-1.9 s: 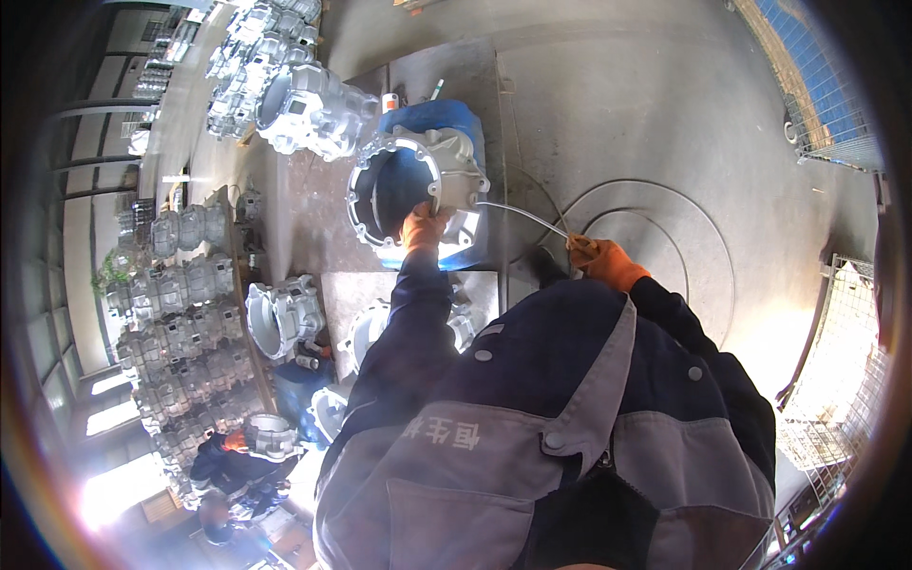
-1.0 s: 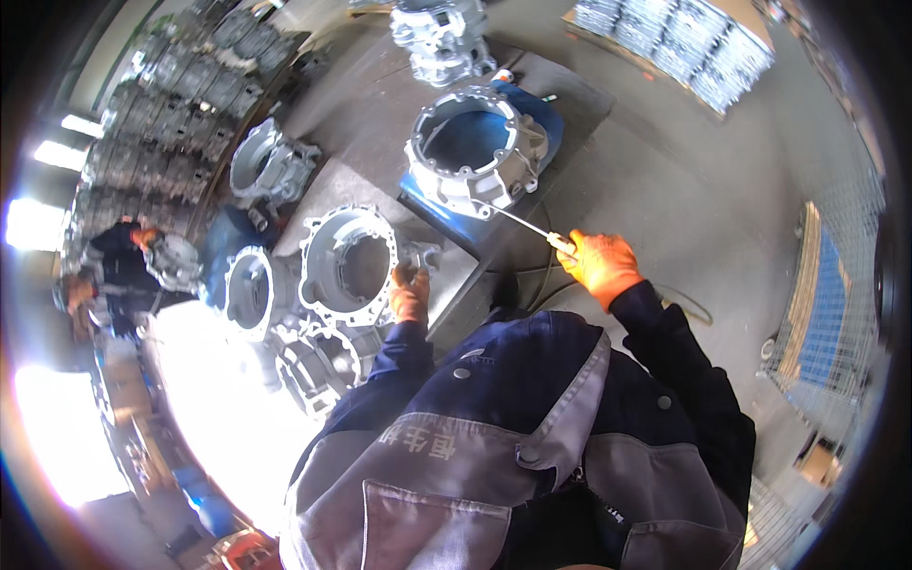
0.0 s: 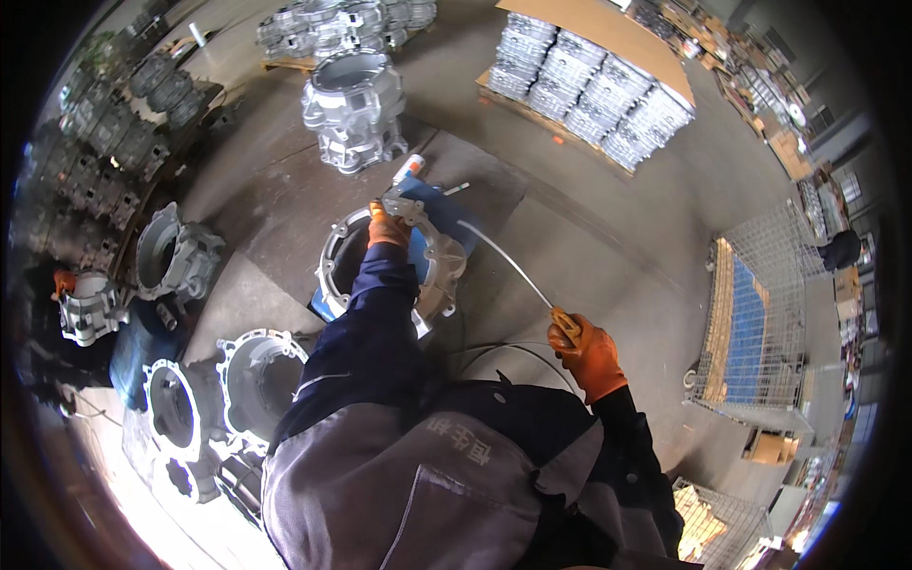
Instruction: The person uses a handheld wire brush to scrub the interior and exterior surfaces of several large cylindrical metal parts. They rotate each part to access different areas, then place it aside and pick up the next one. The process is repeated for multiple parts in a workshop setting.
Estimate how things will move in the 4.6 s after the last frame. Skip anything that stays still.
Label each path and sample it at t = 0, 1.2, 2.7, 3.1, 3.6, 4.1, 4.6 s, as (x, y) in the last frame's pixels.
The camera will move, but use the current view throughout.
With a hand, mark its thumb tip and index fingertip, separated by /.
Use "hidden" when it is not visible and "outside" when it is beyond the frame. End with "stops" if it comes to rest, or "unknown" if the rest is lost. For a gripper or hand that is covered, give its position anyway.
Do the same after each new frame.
orange-handled air gun with long metal nozzle: (561, 319) (500, 309) (540, 348) (525, 360) (537, 346) (526, 326) (528, 305)
round aluminium housing casting: (392, 268) (397, 265) (422, 261) (418, 258) (413, 254) (408, 251) (416, 256)
left hand: (372, 200)/(401, 204) (344, 217)/(339, 196) (389, 157)/(356, 134) (384, 157)/(350, 129) (374, 159)/(364, 135) (372, 147)/(353, 132) (378, 151)/(368, 138)
right hand: (549, 336)/(558, 325) (497, 327)/(491, 321) (529, 378)/(525, 359) (518, 383)/(520, 370) (523, 365)/(523, 365) (518, 342)/(515, 343) (523, 325)/(518, 326)

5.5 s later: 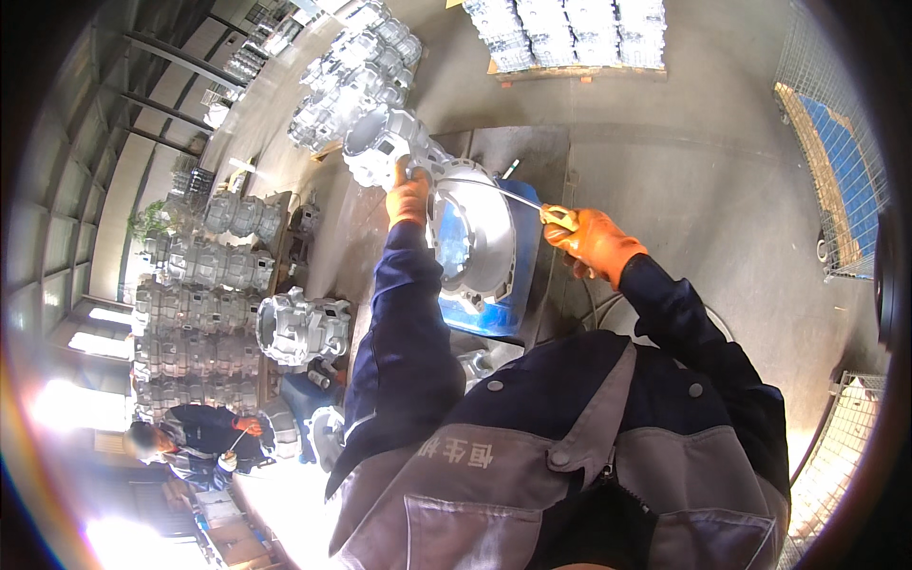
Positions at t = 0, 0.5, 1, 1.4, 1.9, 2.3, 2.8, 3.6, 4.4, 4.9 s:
orange-handled air gun with long metal nozzle: (553, 215) (566, 199) (556, 194) (563, 193) (555, 196) (564, 196) (560, 202) (572, 211) (571, 229) (575, 218)
left hand: (414, 173)/(408, 162) (423, 168)/(409, 153) (435, 177)/(411, 153) (434, 179)/(409, 154) (433, 177)/(410, 152) (442, 176)/(419, 148) (441, 175)/(421, 148) (442, 176)/(423, 148) (430, 180)/(410, 152) (422, 184)/(398, 160)
right hand: (556, 236)/(554, 238) (571, 220)/(571, 225) (556, 204)/(556, 208) (560, 216)/(562, 221) (553, 215)/(554, 218) (558, 210)/(564, 220) (559, 220)/(561, 225) (563, 221)/(574, 236) (564, 238)/(564, 246) (565, 228)/(564, 223)

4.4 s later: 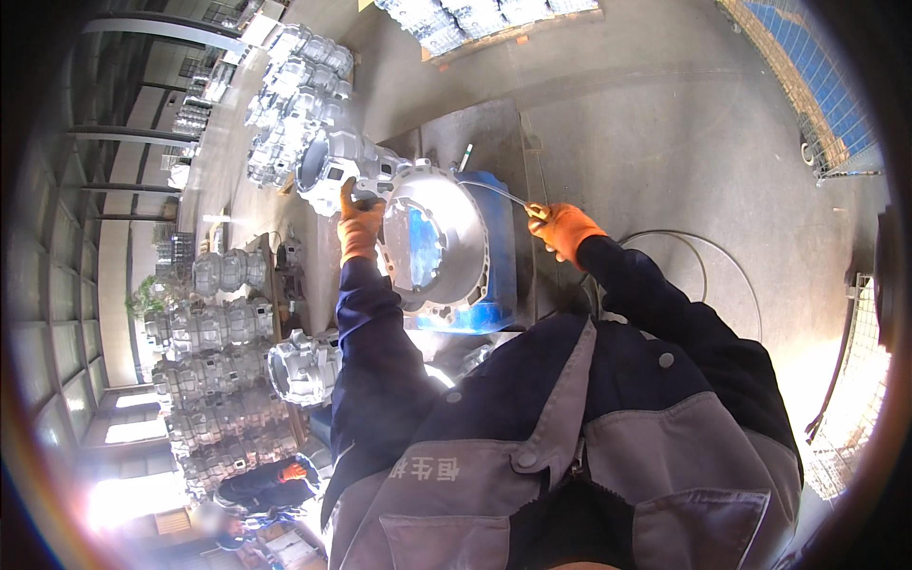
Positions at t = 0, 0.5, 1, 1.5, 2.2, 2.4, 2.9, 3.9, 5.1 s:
orange-handled air gun with long metal nozzle: (534, 211) (535, 200) (520, 214) (530, 203) (527, 207) (525, 206) (524, 205) (574, 276) (543, 221)
left hand: (380, 201)/(352, 179) (374, 207)/(344, 190) (373, 210)/(341, 192) (369, 218)/(338, 203) (372, 220)/(340, 204) (369, 221)/(338, 204) (370, 219)/(339, 205) (371, 215)/(358, 206) (371, 212)/(373, 210)
right hand: (528, 224)/(532, 230) (526, 214)/(525, 208) (515, 230)/(522, 233) (520, 216)/(522, 218) (520, 220)/(519, 218) (521, 221)/(518, 218) (521, 220)/(521, 219) (573, 289)/(575, 289) (541, 231)/(541, 232)

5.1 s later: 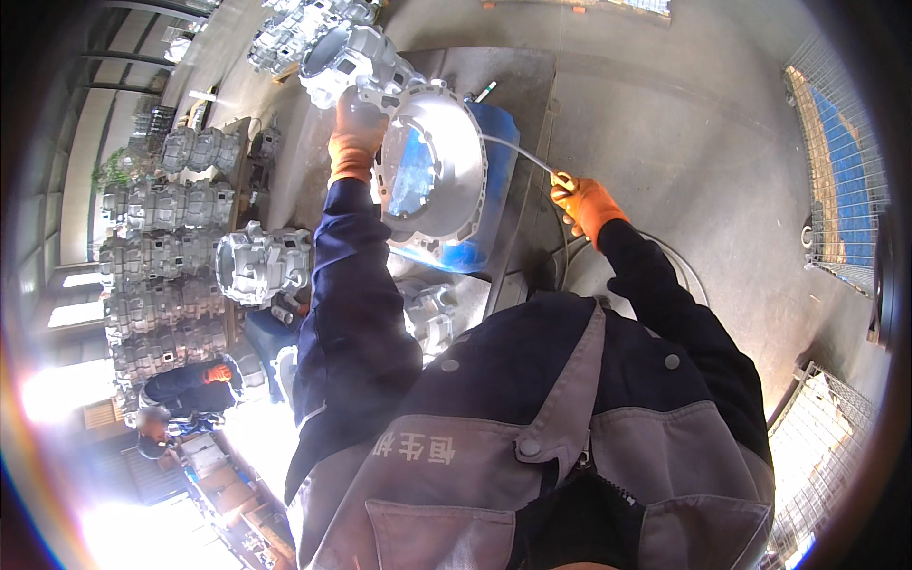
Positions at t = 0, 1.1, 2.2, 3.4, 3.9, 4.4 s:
orange-handled air gun with long metal nozzle: (559, 180) (574, 255) (583, 173) (430, 127) (445, 172) (631, 114)
round aluminium housing casting: (425, 165) (426, 167) (417, 168) (423, 198) (418, 204) (425, 194)
left hand: (379, 112)/(380, 111) (382, 112)/(352, 87) (395, 127)/(350, 106) (417, 259)/(419, 254) (456, 272)/(426, 279) (518, 184)/(483, 175)
right hand: (554, 188)/(552, 189) (574, 271)/(580, 278) (581, 191)/(578, 192) (434, 138)/(446, 119) (442, 180)/(466, 182) (633, 135)/(635, 132)

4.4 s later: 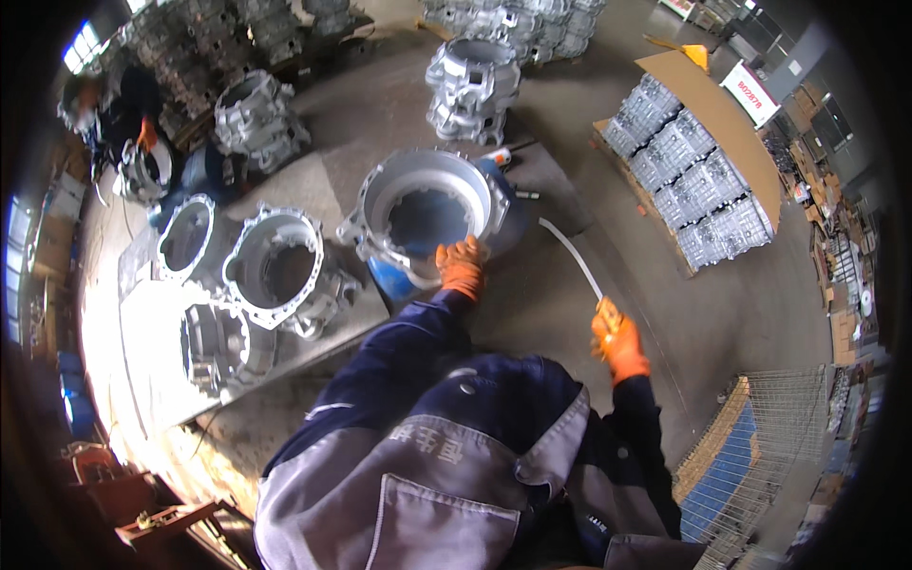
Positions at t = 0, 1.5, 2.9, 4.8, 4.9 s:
orange-handled air gun with long metal nozzle: (606, 308) (602, 360) (353, 295) (449, 424) (457, 446)
round aluminium housing casting: (425, 214) (482, 34) stops
round aluminium housing casting: (225, 346) (225, 346) (225, 346) (332, 168) (390, 159)
left hand: (485, 274)/(471, 244) (498, 54)/(497, 57) (296, 372)/(286, 372) (300, 159)/(305, 153) (385, 152)/(387, 146)
right hand: (594, 321)/(596, 320) (578, 358)/(582, 353) (348, 299)/(361, 310) (436, 426)/(442, 421) (444, 448)/(451, 443)

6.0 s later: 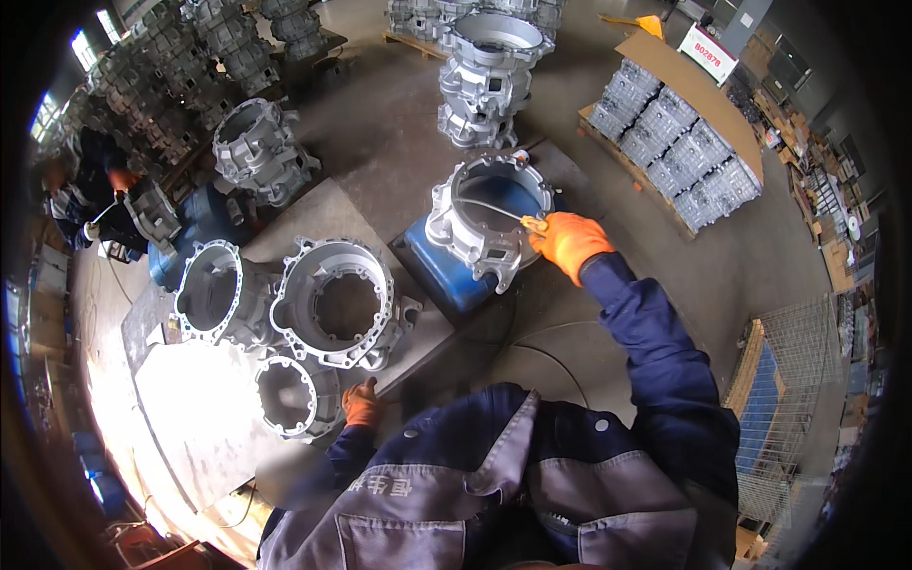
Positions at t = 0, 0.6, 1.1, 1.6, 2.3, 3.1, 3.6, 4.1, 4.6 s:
orange-handled air gun with long metal nozzle: (532, 224) (597, 213) (602, 307) (608, 358) (579, 339) (582, 322) (576, 341) (588, 326) (575, 344)
left hand: (384, 400)/(374, 381) (419, 363)/(412, 344) (454, 293)/(445, 251) (503, 257)/(489, 240) (498, 244)/(486, 217) (494, 242)/(483, 231) (492, 239)/(485, 228) (496, 239)/(488, 225) (522, 228)/(510, 212)
right hand: (531, 239)/(550, 236) (595, 224)/(607, 227) (601, 317)/(608, 322) (602, 360)/(601, 373) (572, 353)/(580, 353) (571, 326)/(567, 336) (565, 348)/(562, 354) (580, 333)/(578, 339) (564, 351)/(560, 355)

